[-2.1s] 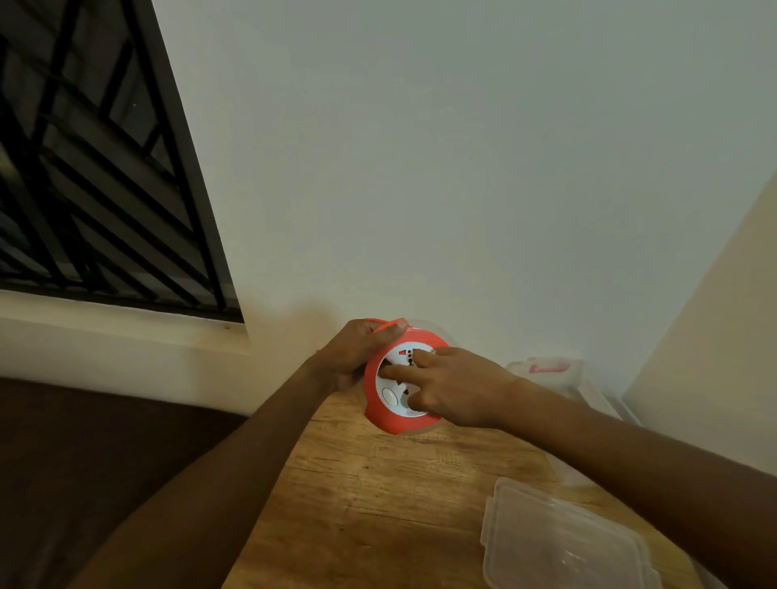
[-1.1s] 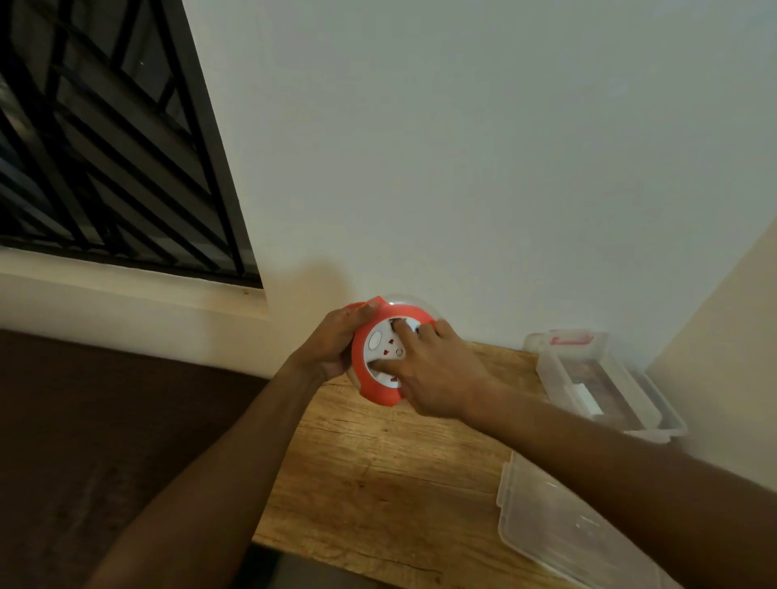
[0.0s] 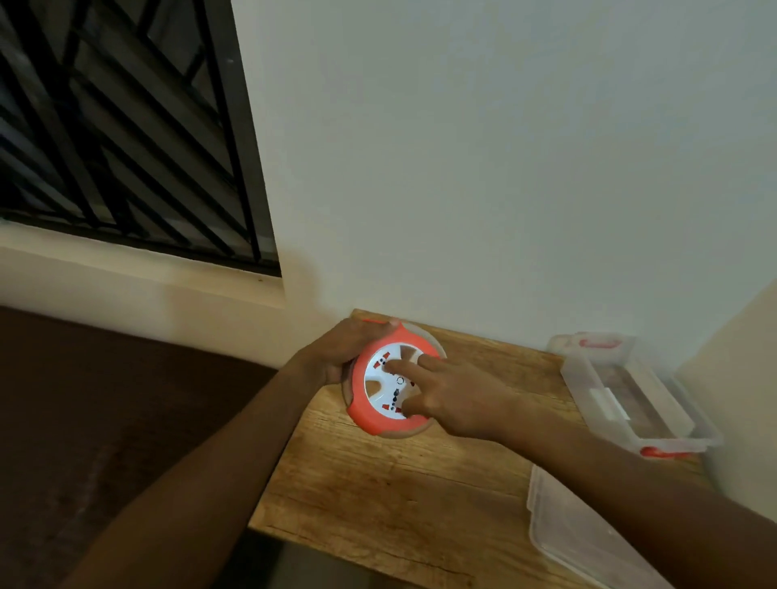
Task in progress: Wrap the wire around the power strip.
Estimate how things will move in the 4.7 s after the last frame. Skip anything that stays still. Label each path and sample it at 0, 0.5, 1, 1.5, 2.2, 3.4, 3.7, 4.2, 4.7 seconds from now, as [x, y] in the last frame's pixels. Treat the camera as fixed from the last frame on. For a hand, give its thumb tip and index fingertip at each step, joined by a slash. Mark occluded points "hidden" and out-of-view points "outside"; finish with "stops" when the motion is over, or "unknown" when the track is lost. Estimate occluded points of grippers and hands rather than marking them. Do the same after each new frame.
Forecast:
round red and white power strip reel: [396, 380] [378, 414] [398, 380] [420, 351] [411, 341] [410, 329] [418, 335] [422, 342] [423, 318]
left hand: [396, 326]/[402, 342] [396, 346]/[394, 370] [398, 321]/[408, 336] [400, 297]/[411, 311] [388, 291]/[396, 311] [389, 280]/[396, 298] [407, 282]/[413, 300] [418, 285]/[426, 302] [394, 270]/[407, 281]
right hand: [439, 407]/[408, 407] [420, 439]/[392, 426] [414, 398]/[369, 381] [420, 374]/[393, 329] [435, 374]/[404, 366] [426, 351]/[409, 339] [448, 359]/[417, 349] [457, 371]/[417, 361] [416, 331]/[399, 283]

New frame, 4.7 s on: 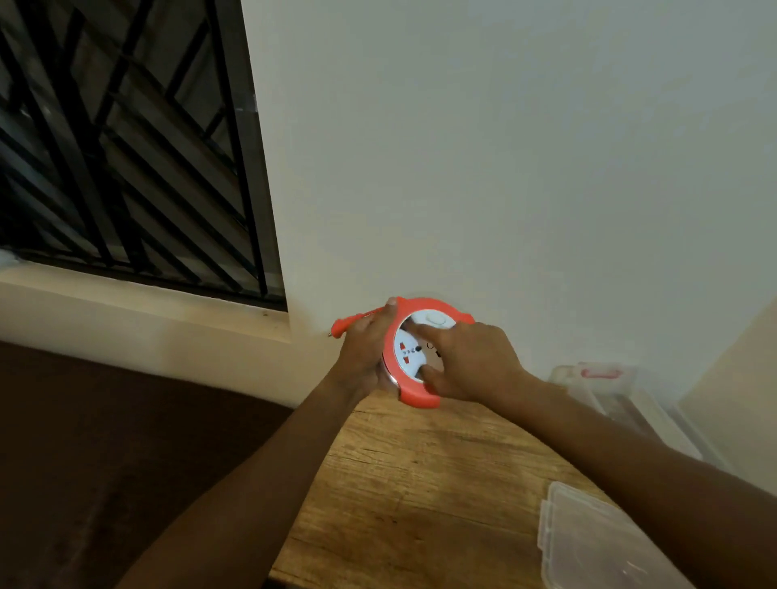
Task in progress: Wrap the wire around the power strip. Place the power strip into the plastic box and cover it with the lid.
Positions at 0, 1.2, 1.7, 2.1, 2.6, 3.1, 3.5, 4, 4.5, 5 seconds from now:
round red and white power strip reel: [426, 350] [526, 398] [485, 396] [415, 412] [409, 410] stops
clear plastic box with red latches: [631, 413] [631, 413] [631, 413] [631, 413] [631, 413] [631, 413] [657, 424] [536, 403] [510, 401] [509, 404]
left hand: [396, 304]/[410, 314] [508, 354]/[512, 365] [460, 366]/[461, 375] [397, 400]/[364, 389] [386, 402]/[373, 390] [519, 388]/[499, 358] [583, 419]/[599, 403] [491, 389]/[482, 375] [455, 389]/[444, 372] [506, 433]/[507, 433]
right hand: [419, 363]/[402, 316] [543, 406]/[555, 395] [506, 400]/[510, 392] [430, 411]/[439, 408] [422, 409]/[431, 408] [556, 455]/[557, 457] [660, 472]/[661, 476] [580, 435]/[583, 422] [566, 428]/[568, 426] [648, 513]/[676, 514]

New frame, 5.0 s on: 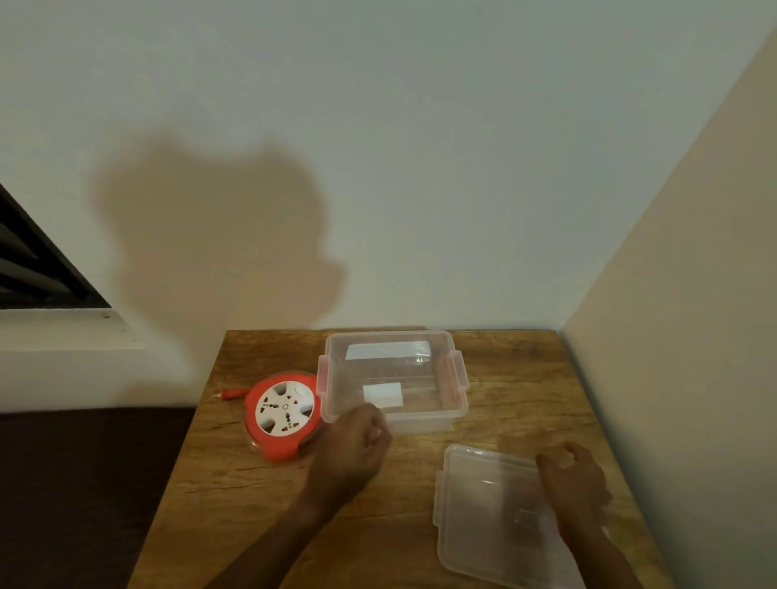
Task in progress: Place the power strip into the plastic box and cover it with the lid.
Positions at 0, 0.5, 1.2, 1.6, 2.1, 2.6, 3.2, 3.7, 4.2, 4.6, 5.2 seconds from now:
round red and white power strip reel: [284, 412] [284, 412] [284, 412] [282, 408] [225, 418] [382, 350] [404, 383] [400, 392] stops
clear plastic lid: [516, 516] [434, 511] [391, 485] stops
left hand: [384, 426]/[384, 429] [367, 495]/[359, 481] [276, 439]/[265, 414] [277, 385]/[263, 375] [212, 402]/[211, 412] [361, 332]/[349, 333] [387, 365]/[387, 349] [388, 375]/[384, 357] [388, 402]/[379, 363] [388, 401]/[377, 364] [389, 392]/[362, 354]
right hand: [536, 458]/[562, 449] [492, 497]/[499, 477] [315, 494]/[323, 452] [274, 436]/[288, 410] [243, 448]/[257, 425] [397, 363]/[415, 339] [415, 382]/[432, 364] [411, 383]/[419, 358] [411, 378]/[423, 350] [416, 384]/[426, 349] [414, 384]/[427, 349]

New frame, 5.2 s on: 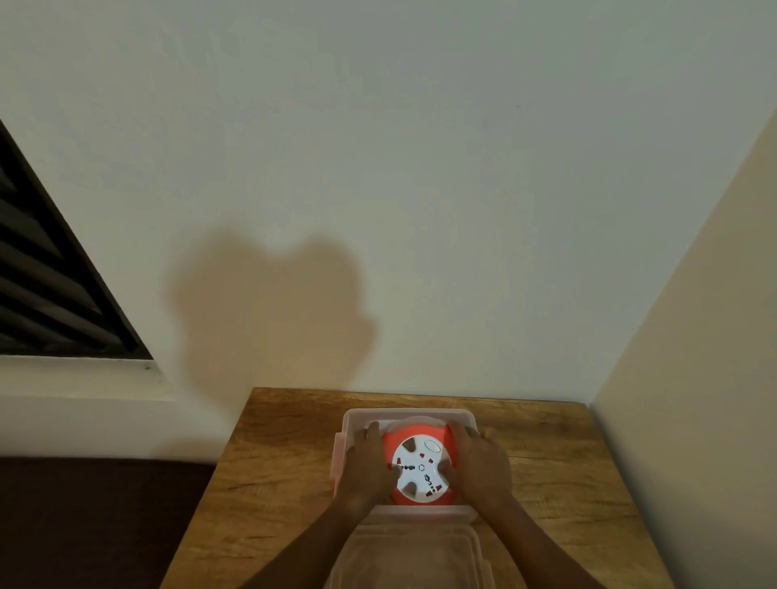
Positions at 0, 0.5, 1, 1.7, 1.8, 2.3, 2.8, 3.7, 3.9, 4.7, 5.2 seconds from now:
clear plastic lid: [408, 561] [408, 561] outside [423, 443] [423, 443] [410, 459] [412, 461] [412, 459] [411, 459] [412, 459] [422, 450]
left hand: [406, 462]/[381, 419] [338, 496]/[320, 477] [339, 581]/[331, 575] [304, 433]/[316, 439] [330, 440]/[325, 433] [344, 479]/[332, 451] [350, 480]/[339, 444] [342, 478]/[341, 457] [342, 477]/[339, 456] [347, 476]/[340, 443] [343, 452]/[362, 441]
right hand: [432, 455]/[446, 419] [499, 483]/[502, 482] outside [540, 424]/[510, 420] [507, 436]/[501, 418] [459, 476]/[469, 441] [463, 485]/[480, 468] [465, 476]/[484, 456] [467, 474]/[483, 453] [475, 475]/[487, 444] [491, 471]/[485, 457]

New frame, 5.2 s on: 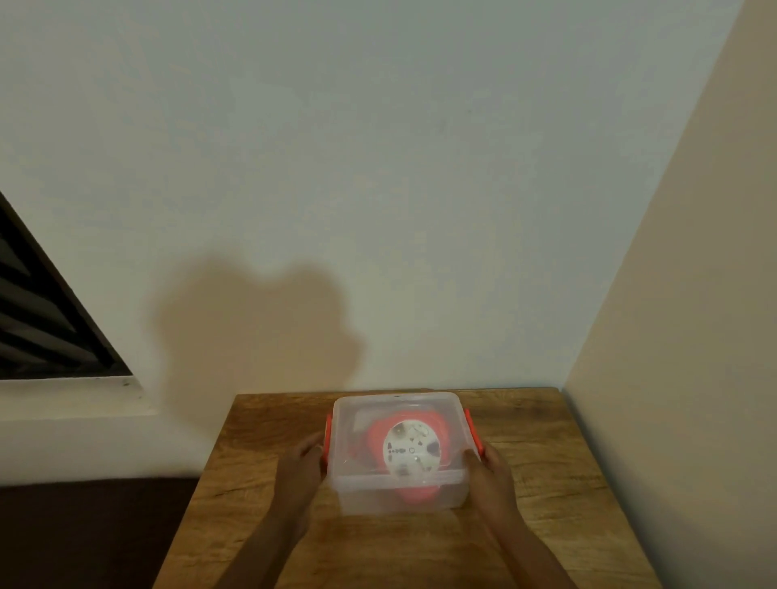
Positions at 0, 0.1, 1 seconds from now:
round red and white power strip reel: [410, 451] [426, 436] [540, 401]
clear plastic box with red latches: [399, 457] [419, 441] [539, 400]
clear plastic lid: [399, 440] [418, 424] [534, 391]
left hand: [323, 448]/[341, 436] [341, 434]/[360, 418] [485, 406]/[486, 389]
right hand: [467, 455]/[461, 443] [484, 443]/[476, 431] [594, 412]/[588, 398]

